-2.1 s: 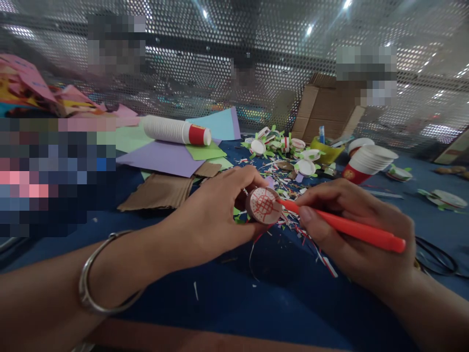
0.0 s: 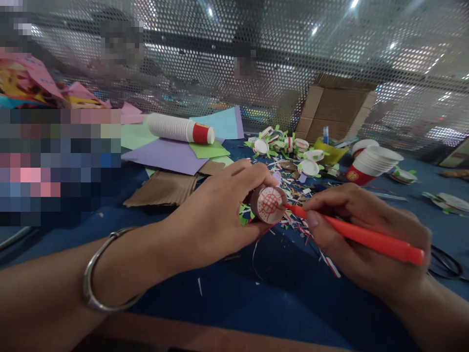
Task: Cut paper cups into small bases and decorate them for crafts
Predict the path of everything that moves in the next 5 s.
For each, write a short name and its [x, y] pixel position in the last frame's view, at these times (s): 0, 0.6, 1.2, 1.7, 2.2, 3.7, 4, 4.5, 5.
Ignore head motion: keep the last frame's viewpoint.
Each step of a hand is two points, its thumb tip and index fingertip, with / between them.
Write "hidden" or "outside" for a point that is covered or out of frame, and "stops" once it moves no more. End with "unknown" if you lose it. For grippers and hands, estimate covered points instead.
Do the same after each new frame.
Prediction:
red marker pen: [353, 232] [359, 234] [366, 234] [356, 231] [356, 232] [351, 241] [356, 245] [350, 247] [353, 243]
left hand: [265, 221]/[278, 192] [266, 220]/[279, 195] [265, 220]/[273, 191] [262, 221]/[277, 193] [265, 221]/[276, 193] [274, 219]/[274, 192] [277, 220]/[275, 190] [271, 218]/[275, 191] [273, 218]/[277, 196]
right hand: [309, 213]/[308, 213] [311, 214]/[311, 215] [316, 213]/[314, 213] [312, 212]/[309, 211] [310, 213]/[309, 212] [306, 221]/[304, 222] [305, 223]/[305, 224] [304, 227]/[302, 231] [306, 222]/[305, 223]

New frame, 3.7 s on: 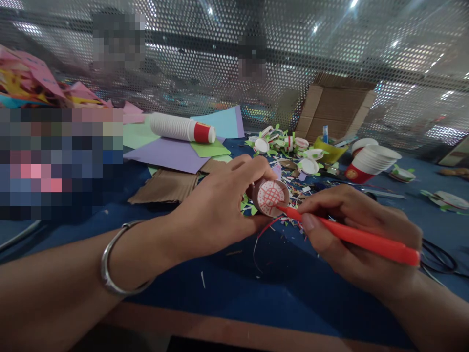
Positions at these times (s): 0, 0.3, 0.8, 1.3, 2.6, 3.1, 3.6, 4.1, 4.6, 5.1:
red marker pen: [348, 234] [352, 237] [347, 239] [350, 235] [353, 229] [359, 231] [360, 233] [358, 234] [362, 234] [366, 237]
left hand: [274, 215]/[274, 189] [277, 216]/[275, 186] [271, 214]/[276, 188] [274, 214]/[277, 192] [271, 214]/[279, 192] [268, 214]/[280, 192] [271, 214]/[283, 192] [271, 210]/[288, 190] [271, 212]/[283, 190] [270, 216]/[281, 193]

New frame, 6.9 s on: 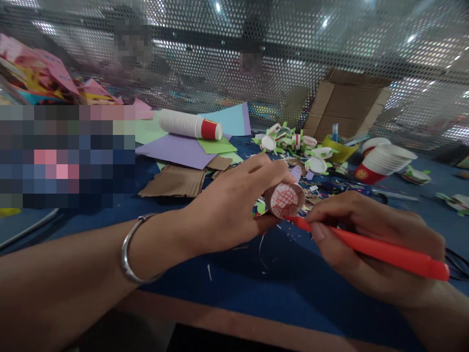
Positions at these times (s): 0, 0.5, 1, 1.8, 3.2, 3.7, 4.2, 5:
paper cup base with red crosshatch: [286, 199] [280, 194] [285, 188] [284, 189] [285, 228] [280, 224] stops
red marker pen: [366, 244] [383, 238] [345, 201] [348, 199] [341, 194] [326, 200] [328, 197] [339, 193]
left hand: [282, 212]/[294, 186] [281, 212]/[290, 184] [288, 208]/[291, 174] [291, 195]/[282, 175] [283, 219]/[280, 193] [330, 313]/[346, 306] unknown
right hand: [317, 222]/[314, 227] [324, 210]/[320, 208] [302, 193]/[303, 180] [303, 192]/[303, 181] [303, 188]/[302, 185] [296, 194]/[295, 191] [299, 192]/[296, 189] [310, 191]/[304, 185]

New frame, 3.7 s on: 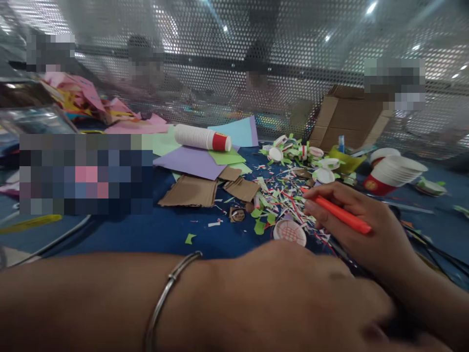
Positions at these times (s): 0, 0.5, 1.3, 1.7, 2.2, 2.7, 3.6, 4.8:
paper cup base with red crosshatch: [289, 234] [289, 234] [289, 234] [289, 234] [289, 234] [291, 235] [298, 235] [286, 175]
red marker pen: [338, 212] [340, 211] [345, 206] [337, 206] [326, 216] [311, 234] stops
cup base with purple paper tabs: [293, 247] [293, 247] [293, 247] [293, 247] [293, 247] [293, 247] [301, 247] [281, 190]
blue hot glue gun: hidden hidden hidden hidden [392, 207] [392, 207] [392, 207] [378, 209]
right hand: [307, 205]/[306, 202] [310, 203]/[307, 200] [321, 202]/[314, 196] [315, 204]/[308, 200] [324, 216]/[303, 202] [321, 230]/[299, 228] [309, 234]/[314, 240] [377, 208]/[390, 217]

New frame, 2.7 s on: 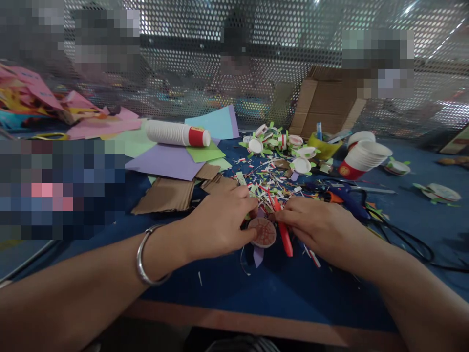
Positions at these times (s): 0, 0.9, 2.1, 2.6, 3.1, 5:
paper cup base with red crosshatch: [262, 232] [266, 233] [252, 179] [252, 180] [249, 190] [246, 185]
cup base with purple paper tabs: [259, 247] [265, 247] [245, 196] [248, 199] [247, 207] [243, 202]
blue hot glue gun: [352, 200] [352, 200] [340, 199] [359, 174] [426, 145] hidden
left hand: [256, 225]/[251, 221] [268, 232]/[265, 211] [251, 177]/[252, 176] [255, 181]/[252, 176] [247, 184]/[243, 192] [241, 184]/[239, 181]
right hand: [292, 222]/[273, 221] [277, 230]/[281, 235] [342, 196]/[352, 204] [362, 178]/[373, 183] [404, 154]/[408, 163] unknown

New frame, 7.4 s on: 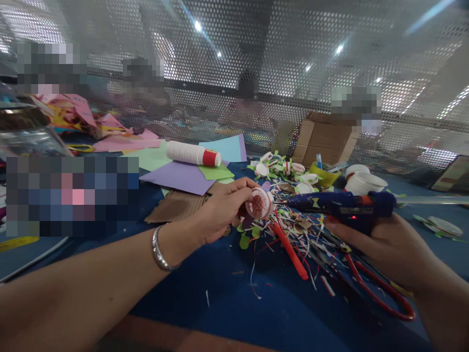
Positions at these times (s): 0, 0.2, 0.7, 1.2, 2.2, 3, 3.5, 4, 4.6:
paper cup base with red crosshatch: [258, 203] [259, 203] [257, 195] [258, 196] [259, 196] [260, 196] [264, 193] [262, 191] [262, 188]
blue hot glue gun: [349, 206] [348, 207] [357, 210] [350, 213] [350, 215] [354, 206] [355, 200] [352, 210] [348, 223]
right hand: [325, 221]/[322, 227] [327, 220]/[330, 233] [326, 221]/[319, 221] [324, 224]/[314, 218] [329, 222]/[320, 217] [327, 217]/[324, 220] [338, 206]/[365, 231] unknown

